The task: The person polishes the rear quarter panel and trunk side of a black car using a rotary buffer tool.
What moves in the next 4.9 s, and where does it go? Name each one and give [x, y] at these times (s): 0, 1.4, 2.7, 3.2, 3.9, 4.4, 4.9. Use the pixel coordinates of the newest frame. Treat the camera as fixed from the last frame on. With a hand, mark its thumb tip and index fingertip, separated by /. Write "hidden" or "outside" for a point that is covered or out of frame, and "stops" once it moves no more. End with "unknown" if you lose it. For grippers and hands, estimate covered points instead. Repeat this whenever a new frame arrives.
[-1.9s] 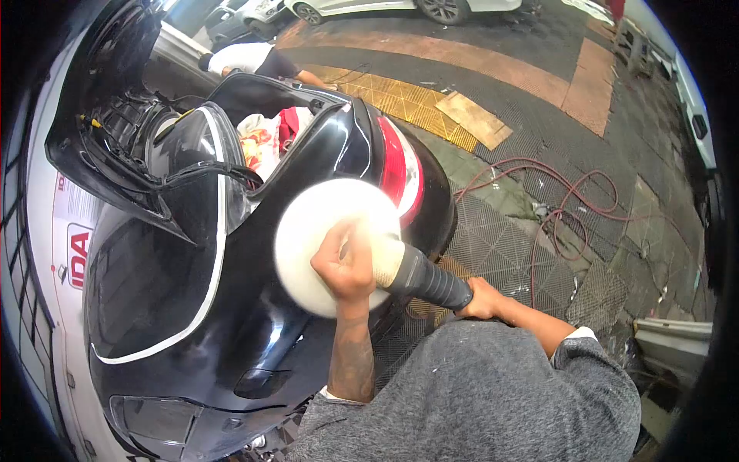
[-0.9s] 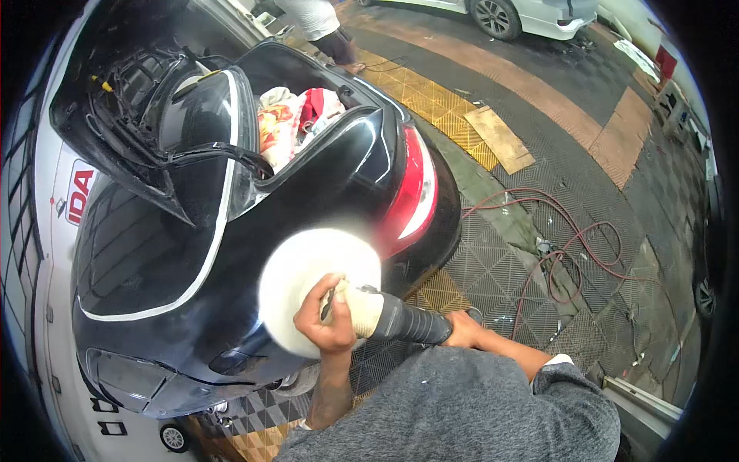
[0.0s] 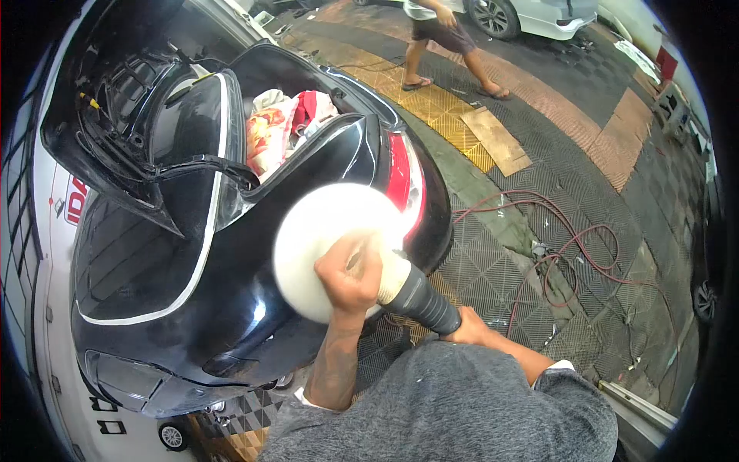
rotary buffer with white pad: [386, 276] [322, 332] [244, 334] [280, 281] [256, 279] [228, 307] [271, 264]
left hand: [366, 249]/[370, 229] [282, 329]/[284, 308] [196, 317]/[202, 306] [241, 234]/[240, 228] [226, 224]/[230, 219] [193, 266]/[200, 266] [241, 201]/[244, 205]
right hand: [442, 338]/[446, 326] [400, 363]/[405, 347] [350, 398]/[353, 373] [394, 395]/[399, 376] [389, 413]/[386, 384] [389, 404]/[380, 379] [415, 406]/[410, 379]

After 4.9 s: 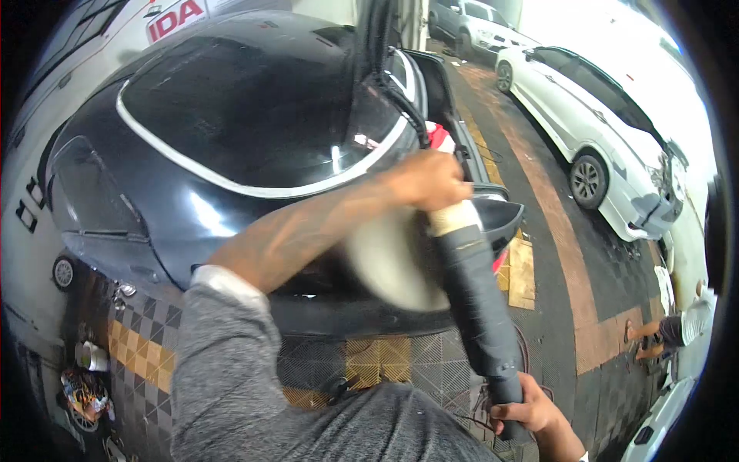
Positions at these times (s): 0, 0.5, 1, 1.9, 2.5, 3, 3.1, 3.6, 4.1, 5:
rotary buffer with white pad: [455, 254] [379, 282] [355, 280] [314, 277] [384, 251] [436, 250] [439, 247] [432, 237] [430, 236] [440, 256]
left hand: [460, 190]/[441, 189] [374, 220]/[363, 216] unknown
right hand: [490, 416]/[487, 397] [404, 389]/[406, 365] unknown

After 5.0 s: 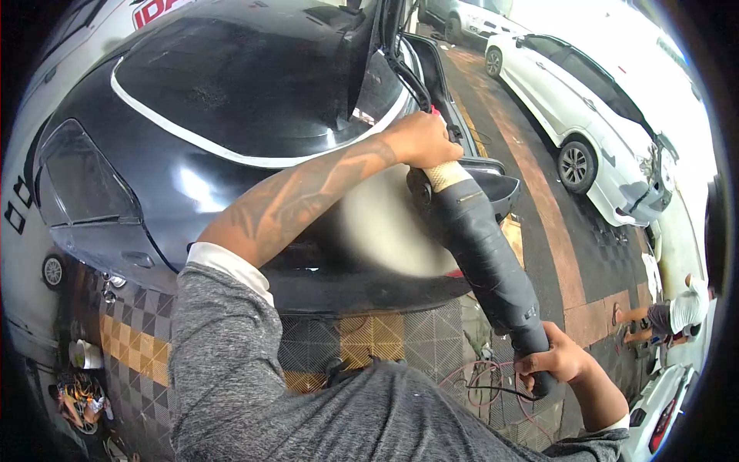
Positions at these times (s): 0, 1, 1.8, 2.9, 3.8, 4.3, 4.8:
rotary buffer with white pad: [453, 219] [490, 238] [216, 245] [174, 226] [172, 231] [255, 244] [182, 235]
left hand: [454, 153]/[432, 152] [501, 174]/[492, 167] [180, 201]/[180, 194] [135, 190]/[142, 181] [131, 191]/[142, 185] [210, 200]/[224, 193] [135, 196]/[145, 188]
right hand: [520, 369]/[514, 347] [506, 385]/[499, 357] [295, 369]/[293, 341] [241, 337]/[249, 319] [226, 336]/[243, 320] [278, 351]/[295, 337] [247, 333]/[258, 317]

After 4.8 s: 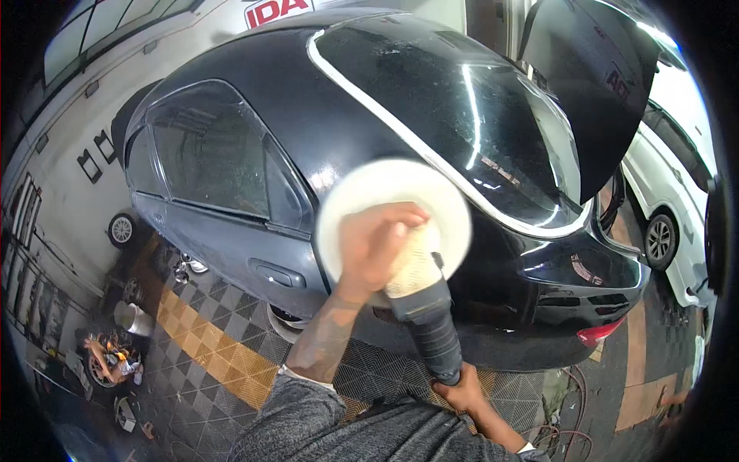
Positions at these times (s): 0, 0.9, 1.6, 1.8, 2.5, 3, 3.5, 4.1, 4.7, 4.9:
rotary buffer with white pad: [413, 280] [520, 306] [471, 304] [506, 322] [573, 327] [585, 319] [544, 322] [573, 322] [530, 313] [473, 314]
left hand: [404, 226]/[420, 221] [546, 272]/[554, 256] [483, 253]/[489, 239] [529, 280]/[535, 267] [581, 270]/[584, 267] [593, 259]/[594, 256] [554, 262]/[558, 257] [600, 271]/[599, 267] [566, 275]/[568, 267] [500, 277]/[505, 260]
right hand: [434, 387]/[442, 370] [479, 411]/[486, 399] [480, 408]/[483, 389] [495, 423]/[501, 407] [568, 440]/[571, 431] [584, 433]/[582, 417] [556, 432]/[560, 421] [536, 439]/[538, 428] [489, 418]/[494, 407] [468, 409]/[473, 390]

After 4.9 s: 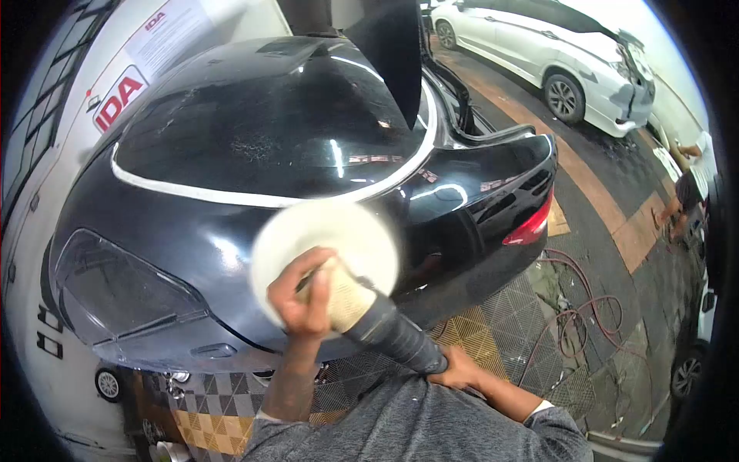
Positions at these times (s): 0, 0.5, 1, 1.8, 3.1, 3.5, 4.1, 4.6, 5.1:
rotary buffer with white pad: [352, 305] [358, 314] [474, 239] [305, 328] [319, 321] [391, 262] [369, 253] [374, 244] [361, 265]
left hand: [321, 275]/[326, 251] [326, 290]/[331, 265] [451, 299]/[444, 271] [342, 394]/[353, 356] [352, 390]/[365, 354] [413, 344]/[416, 321] [399, 328]/[402, 294] [405, 324]/[403, 298] [404, 342]/[405, 308]
right hand: [429, 378]/[427, 356] [434, 384]/[434, 363] [464, 381]/[459, 362] [365, 422]/[369, 405] [378, 423]/[389, 405] [408, 390]/[409, 378] [419, 358]/[400, 368] [389, 371]/[387, 359] [405, 384]/[405, 372]

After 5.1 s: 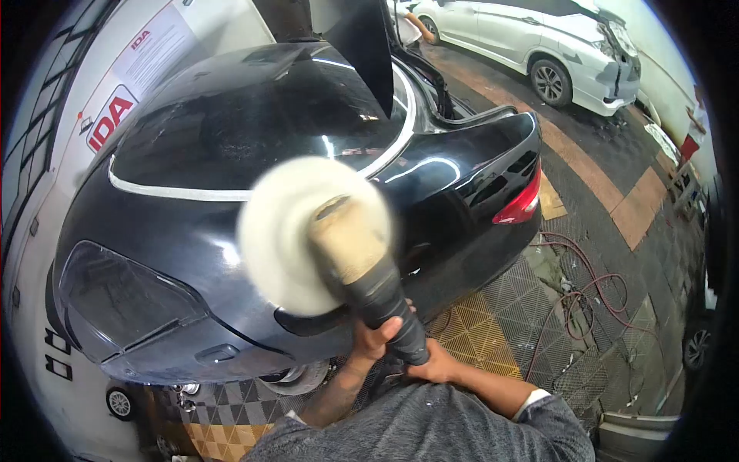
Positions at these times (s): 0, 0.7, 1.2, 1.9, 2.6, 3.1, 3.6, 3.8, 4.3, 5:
rotary buffer with white pad: [351, 252] [443, 234] [435, 226] [342, 280] [385, 253] [379, 255] [402, 253] [405, 251] [333, 271] [430, 247]
left hand: [397, 322]/[397, 291] [489, 300]/[508, 290] [488, 288]/[499, 278] [387, 348]/[396, 312] [369, 329]/[375, 336] [357, 320]/[361, 311] [370, 314]/[376, 316] [376, 314]/[381, 313] [359, 371]/[380, 337] [434, 346]/[444, 336]
right hand: [405, 371]/[405, 358] [517, 393]/[520, 377] [520, 386]/[514, 370] [425, 396]/[424, 376] [409, 390]/[413, 378] [392, 394]/[397, 381] [401, 391]/[408, 383] [403, 389]/[410, 382] [396, 394]/[395, 374] [435, 396]/[438, 377]

